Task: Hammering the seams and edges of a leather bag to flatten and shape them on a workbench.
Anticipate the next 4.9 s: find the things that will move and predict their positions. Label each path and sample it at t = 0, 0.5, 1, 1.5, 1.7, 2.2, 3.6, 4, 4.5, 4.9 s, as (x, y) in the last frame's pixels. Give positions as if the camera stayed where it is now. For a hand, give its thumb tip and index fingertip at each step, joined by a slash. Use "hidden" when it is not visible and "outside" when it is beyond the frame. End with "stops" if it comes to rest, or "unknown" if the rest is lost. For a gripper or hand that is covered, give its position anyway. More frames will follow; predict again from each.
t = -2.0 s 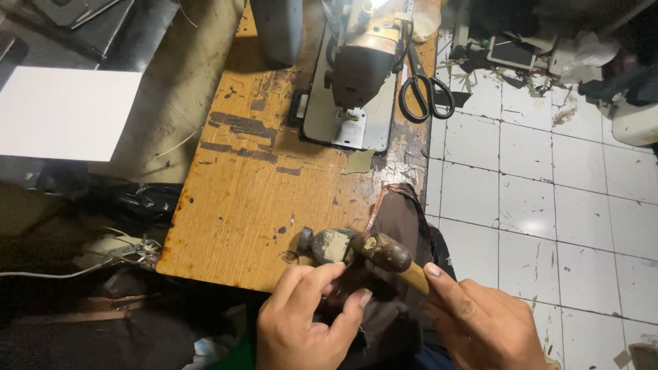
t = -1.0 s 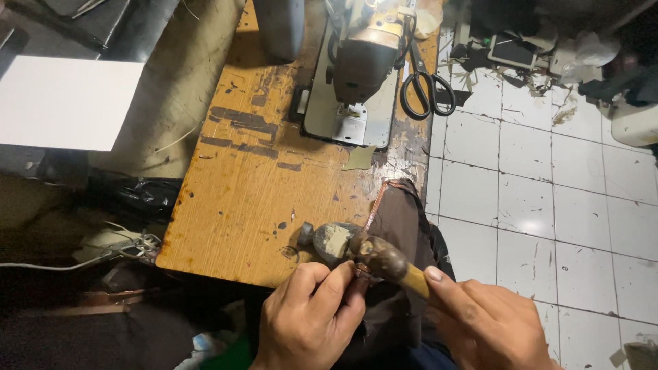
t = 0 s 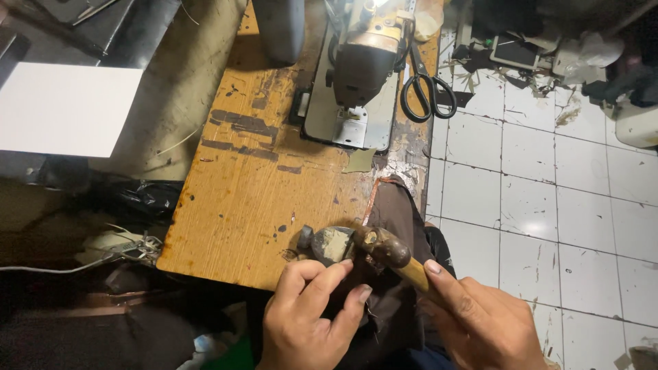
ball-peen hammer with wooden handle: (408, 266) (419, 269) (411, 274) (414, 282) (415, 283) (405, 274) (403, 277) (410, 272) stops
brown leather bag with dark lining: (391, 283) (390, 285) (389, 290) (389, 293) (391, 293) (383, 288) (382, 294) (382, 287) stops
left hand: (364, 284)/(348, 263) (365, 283)/(350, 262) (362, 282)/(349, 260) (364, 282)/(349, 262) (365, 282)/(349, 263) (351, 297)/(333, 271) (360, 285)/(352, 266) (363, 281)/(336, 263) (361, 294)/(348, 269) (362, 294)/(349, 268)
right hand: (428, 297)/(435, 264) (437, 297)/(444, 265) (428, 302)/(435, 268) (423, 305)/(433, 277) (427, 300)/(433, 277) (422, 299)/(426, 269) (416, 307)/(427, 277) (420, 298)/(430, 266) (419, 294)/(428, 261) (418, 293)/(430, 260)

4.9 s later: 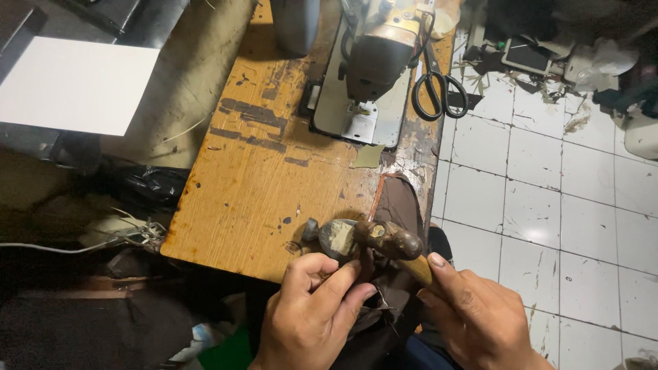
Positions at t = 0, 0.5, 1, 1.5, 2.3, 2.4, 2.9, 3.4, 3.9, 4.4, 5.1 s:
ball-peen hammer with wooden handle: (416, 264) (413, 273) (410, 277) (413, 275) (405, 285) (412, 289) (405, 289) (423, 276) (435, 285) (396, 277) (392, 292)
brown leather bag with dark lining: (389, 280) (390, 284) (382, 290) (381, 291) (380, 295) (380, 297) (381, 298) (383, 277) (381, 286) (380, 293) (376, 303)
left hand: (368, 289)/(357, 262) (368, 285)/(357, 262) (356, 285)/(321, 271) (361, 279)/(322, 277) (363, 279)/(322, 278) (363, 279)/(322, 278) (364, 279)/(322, 280) (346, 284)/(324, 278) (360, 270)/(322, 269) (362, 268)/(321, 267) (367, 276)/(323, 262)
right hand: (425, 291)/(439, 258) (427, 302)/(437, 269) (426, 303)/(432, 273) (430, 307)/(436, 272) (421, 312)/(428, 278) (429, 310)/(434, 286) (423, 314)/(431, 284) (436, 310)/(445, 272) (443, 311)/(459, 280) (421, 307)/(423, 277) (418, 319)/(422, 290)

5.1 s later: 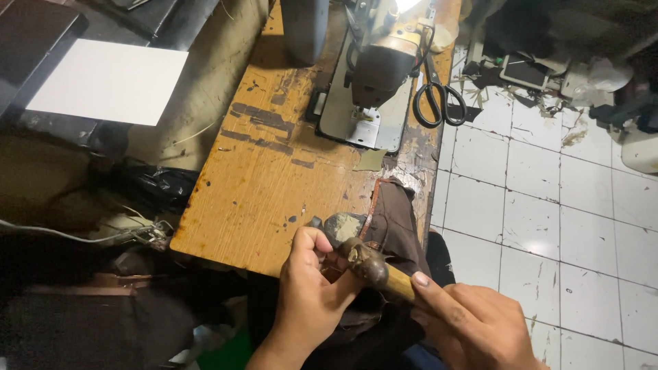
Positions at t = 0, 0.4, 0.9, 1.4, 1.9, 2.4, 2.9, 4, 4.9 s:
ball-peen hammer with wooden handle: (394, 281) (469, 192) (404, 163) (412, 173) stops
brown leather bag with dark lining: (378, 293) (396, 279) (397, 300) (502, 347) outside outside outside outside outside
left hand: (370, 267)/(328, 255) (368, 294)/(344, 279) (357, 351)/(368, 331) outside outside outside outside outside outside
right hand: (418, 307)/(422, 277) (474, 230)/(483, 200) (418, 186)/(419, 166) (531, 266)/(451, 278) outside outside outside outside outside/(452, 353)

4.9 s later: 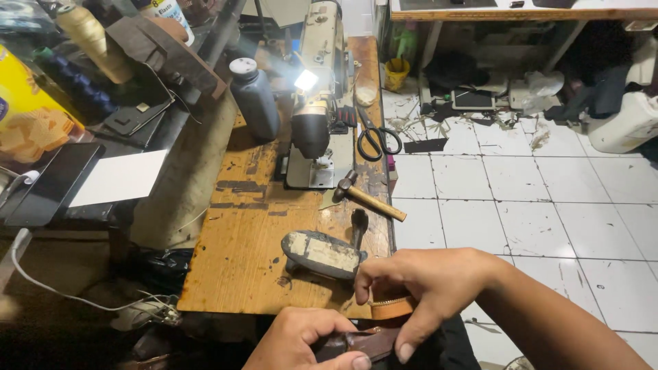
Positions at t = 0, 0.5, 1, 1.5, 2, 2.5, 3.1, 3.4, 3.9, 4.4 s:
ball-peen hammer with wooden handle: (368, 200) (368, 200) (368, 200) (368, 200) (368, 200) (368, 200) (368, 200) (368, 200) (361, 192) (401, 178)
brown leather bag with dark lining: (380, 339) (363, 310) (373, 312) (373, 302) (382, 288) (362, 276) (354, 254) (353, 244) (359, 237) (350, 236)
left hand: (365, 360)/(361, 342) (341, 328)/(337, 302) (364, 307)/(355, 292) (362, 300)/(358, 279) (345, 261)/(342, 250) (319, 261)/(317, 243) (322, 258)/(312, 239) (327, 251)/(315, 237) stops
right hand: (404, 358)/(367, 303) (366, 276)/(373, 275) (362, 280)/(395, 280) (371, 249)/(395, 259) (336, 230)/(359, 234) (330, 226)/(346, 225) (324, 218)/(328, 213) (330, 187)/(328, 187) (351, 195)/(358, 187) (390, 189)/(395, 179)

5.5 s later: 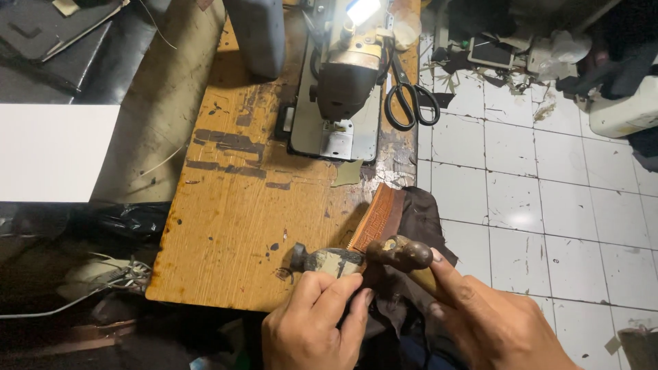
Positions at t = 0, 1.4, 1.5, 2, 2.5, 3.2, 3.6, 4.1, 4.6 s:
ball-peen hammer with wooden handle: (423, 275) (411, 294) (411, 295) (413, 298) (406, 300) (405, 304) stops
left hand: (365, 287)/(360, 277) (364, 300)/(354, 283) (363, 297)/(355, 284) (364, 290)/(353, 284) (366, 300)/(351, 285) stops
right hand: (441, 311)/(436, 259) (425, 311)/(422, 276) (426, 308)/(422, 276) (425, 312)/(422, 275) (420, 315)/(415, 280) (417, 315)/(417, 282) (419, 318)/(413, 285) (417, 317)/(412, 286) (420, 329)/(412, 284)

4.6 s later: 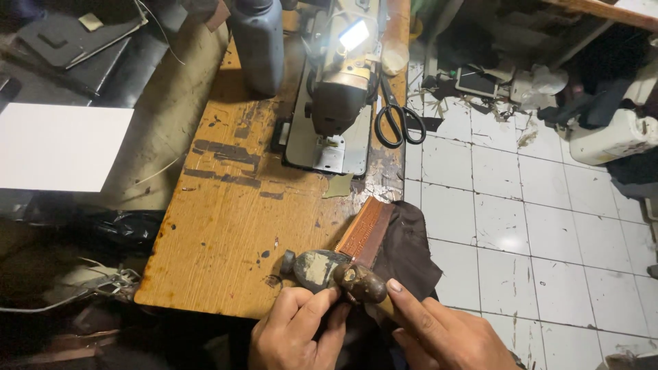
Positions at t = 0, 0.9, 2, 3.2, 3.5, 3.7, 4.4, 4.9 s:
ball-peen hammer with wooden handle: (385, 302) (385, 300) (379, 316) (390, 326) (382, 321) (384, 320) (390, 300) (385, 301)
brown leather bag with dark lining: (386, 267) (383, 278) (373, 285) (367, 290) (369, 288) (371, 286) (385, 279) (383, 274)
left hand: (348, 301)/(338, 289) (344, 304)/(337, 289) (334, 316)/(333, 301) (333, 320)/(328, 306) (332, 313)/(326, 306) (336, 316)/(328, 308) (346, 304)/(336, 292) (339, 306)/(335, 291)
right hand: (402, 331)/(394, 285) (411, 328)/(408, 294) (405, 338)/(400, 310) (403, 346)/(405, 316) (399, 342)/(397, 313) (402, 342)/(400, 312) (409, 324)/(407, 292) (406, 327)/(404, 293)

